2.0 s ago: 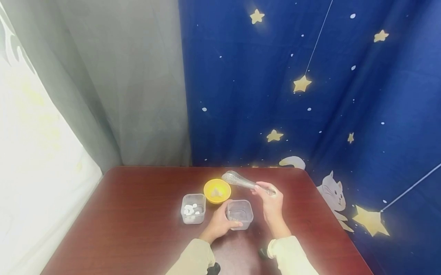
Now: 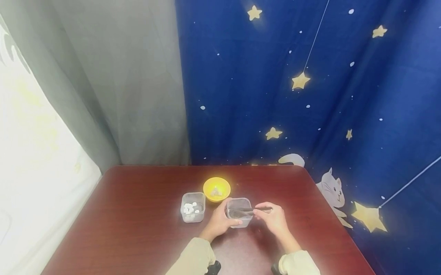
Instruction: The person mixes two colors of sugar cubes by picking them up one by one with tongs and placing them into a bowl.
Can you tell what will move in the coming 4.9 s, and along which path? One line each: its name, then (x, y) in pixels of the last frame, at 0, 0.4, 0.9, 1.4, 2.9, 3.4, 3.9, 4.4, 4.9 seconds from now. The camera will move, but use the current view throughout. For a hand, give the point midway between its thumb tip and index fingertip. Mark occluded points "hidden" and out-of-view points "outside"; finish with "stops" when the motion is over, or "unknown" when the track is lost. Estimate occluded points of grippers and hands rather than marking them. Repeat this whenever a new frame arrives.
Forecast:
metal tongs: (251, 211) (254, 208) (256, 200) (251, 185) (248, 182) (251, 194) (252, 205) (250, 210) (251, 210)
right hand: (252, 211) (255, 208) (258, 202) (255, 188) (252, 185) (255, 196) (255, 204) (251, 209) (252, 210)

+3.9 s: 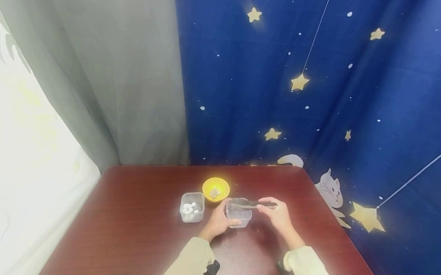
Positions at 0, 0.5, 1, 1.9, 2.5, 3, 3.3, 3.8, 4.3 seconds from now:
metal tongs: (252, 205) (249, 210) (250, 210) (249, 209) (248, 209) (251, 207) (252, 203) (254, 191) (249, 175)
right hand: (254, 204) (250, 209) (251, 210) (250, 208) (249, 209) (252, 207) (255, 204) (257, 193) (253, 178)

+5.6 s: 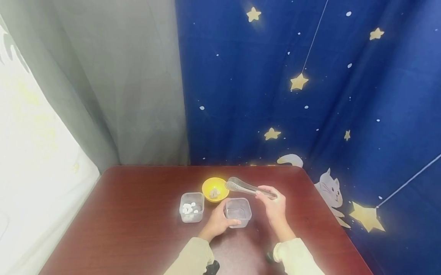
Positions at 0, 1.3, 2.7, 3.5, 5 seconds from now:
metal tongs: (250, 189) (247, 208) (248, 206) (250, 206) (248, 163)
right hand: (254, 190) (247, 207) (250, 205) (252, 204) (254, 166)

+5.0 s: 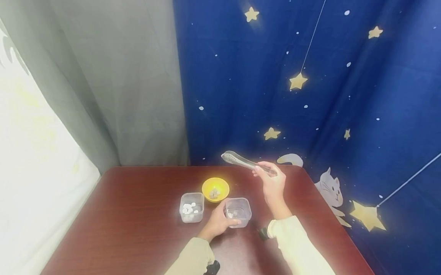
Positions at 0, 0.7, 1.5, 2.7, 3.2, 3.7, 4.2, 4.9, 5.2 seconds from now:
metal tongs: (247, 163) (250, 159) (250, 182) (251, 204) (249, 207) (249, 208) (252, 205) (247, 188) (243, 179)
right hand: (254, 166) (257, 163) (255, 183) (256, 203) (252, 207) (251, 209) (255, 206) (251, 189) (248, 181)

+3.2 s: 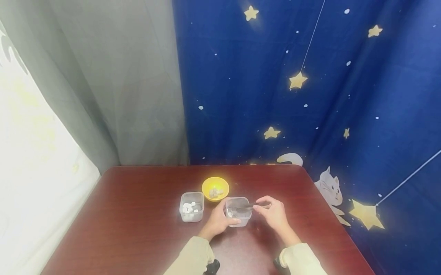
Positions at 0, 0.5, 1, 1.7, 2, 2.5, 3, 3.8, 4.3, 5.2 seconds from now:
metal tongs: (249, 206) (249, 208) (252, 205) (247, 187) (243, 178) (242, 177) (245, 189) (243, 194) (241, 196) (234, 201)
left hand: (234, 211) (234, 211) (233, 211) (232, 210) (232, 210) (232, 210) (232, 210) (225, 213) (221, 221) (204, 223)
right hand: (251, 206) (251, 208) (255, 205) (251, 188) (248, 180) (247, 179) (250, 190) (248, 195) (245, 198) (237, 203)

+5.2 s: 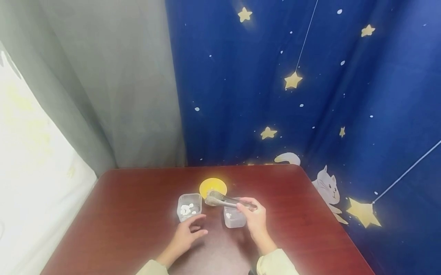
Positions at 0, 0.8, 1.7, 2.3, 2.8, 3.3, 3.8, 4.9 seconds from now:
metal tongs: (231, 202) (223, 201) (211, 201) (206, 206) (201, 208) (200, 210) (204, 209) (220, 181)
left hand: (202, 225) (184, 223) (179, 205) (183, 208) (184, 211) stops
right hand: (235, 203) (226, 203) (214, 201) (207, 204) (202, 207) (200, 208) (204, 209) (223, 184)

